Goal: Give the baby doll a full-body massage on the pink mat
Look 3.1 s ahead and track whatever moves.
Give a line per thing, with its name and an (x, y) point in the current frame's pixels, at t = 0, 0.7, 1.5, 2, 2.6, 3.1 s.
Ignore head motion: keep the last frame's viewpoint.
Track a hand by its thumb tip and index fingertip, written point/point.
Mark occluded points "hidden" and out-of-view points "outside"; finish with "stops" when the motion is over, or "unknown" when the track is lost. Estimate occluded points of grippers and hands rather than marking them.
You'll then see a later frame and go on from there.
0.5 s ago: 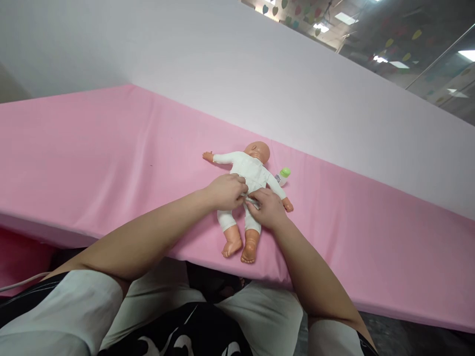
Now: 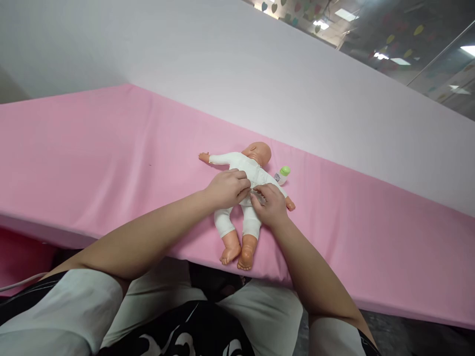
left hand: (247, 189)/(244, 192) (245, 190)/(249, 187) (246, 190)/(246, 189) (243, 181)/(242, 183) (247, 184)/(249, 179) (244, 184)/(251, 172)
right hand: (252, 195)/(250, 193) (250, 192)/(251, 185) (253, 194)/(247, 188) (249, 184)/(249, 187) (250, 186)/(249, 177) (248, 186)/(250, 173)

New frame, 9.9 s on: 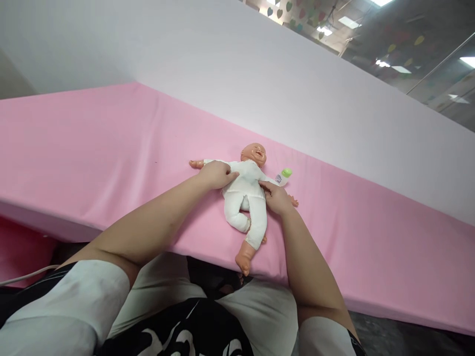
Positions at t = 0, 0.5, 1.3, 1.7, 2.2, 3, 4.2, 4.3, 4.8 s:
baby doll with white body: (246, 181) (244, 178) (246, 179) (245, 179) (240, 192) stops
left hand: (238, 174)/(227, 179) (226, 194)/(237, 171) (229, 190)/(238, 184) (227, 189)/(234, 188) (230, 207)/(232, 201) (250, 151)/(247, 146) (250, 155)/(247, 149) (251, 156)/(246, 149) (247, 154)/(248, 149)
right hand: (264, 193)/(257, 182) (251, 195)/(254, 176) (251, 199)/(248, 185) (256, 197)/(250, 190) (251, 202)/(252, 204) (260, 154)/(261, 151) (257, 157)/(261, 153) (254, 156)/(261, 153) (261, 159)/(262, 154)

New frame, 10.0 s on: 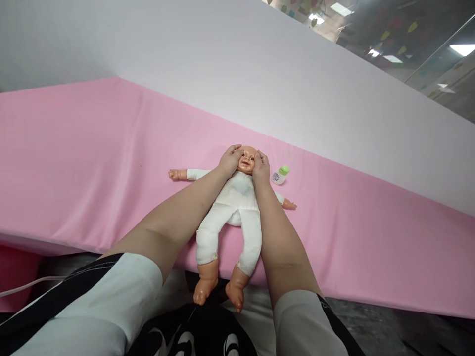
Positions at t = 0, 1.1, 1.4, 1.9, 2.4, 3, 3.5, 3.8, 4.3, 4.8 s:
left hand: (244, 151)/(243, 147) (243, 165)/(241, 152) (240, 159)/(240, 151) (246, 166)/(242, 152) (241, 160)/(237, 149) (245, 165)/(242, 153) (242, 162)/(240, 153) (241, 159)/(239, 151) (245, 166)/(240, 152) (240, 159)/(237, 150)
right hand: (257, 154)/(257, 151) (245, 165)/(253, 160) (255, 161)/(254, 160) (243, 166)/(255, 160) (250, 164)/(255, 160) (246, 165)/(255, 162) (250, 164)/(255, 161) (256, 162)/(255, 161) (245, 166)/(255, 164) (254, 163)/(255, 162)

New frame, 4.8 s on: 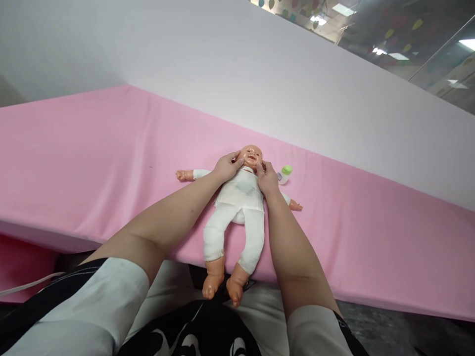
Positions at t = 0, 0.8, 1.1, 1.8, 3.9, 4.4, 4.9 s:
right hand: (258, 164)/(259, 162) (251, 166)/(259, 163) (258, 164)/(259, 161) (251, 166)/(259, 163) (275, 177)/(284, 162) (272, 178)/(280, 162) (256, 180)/(256, 160)

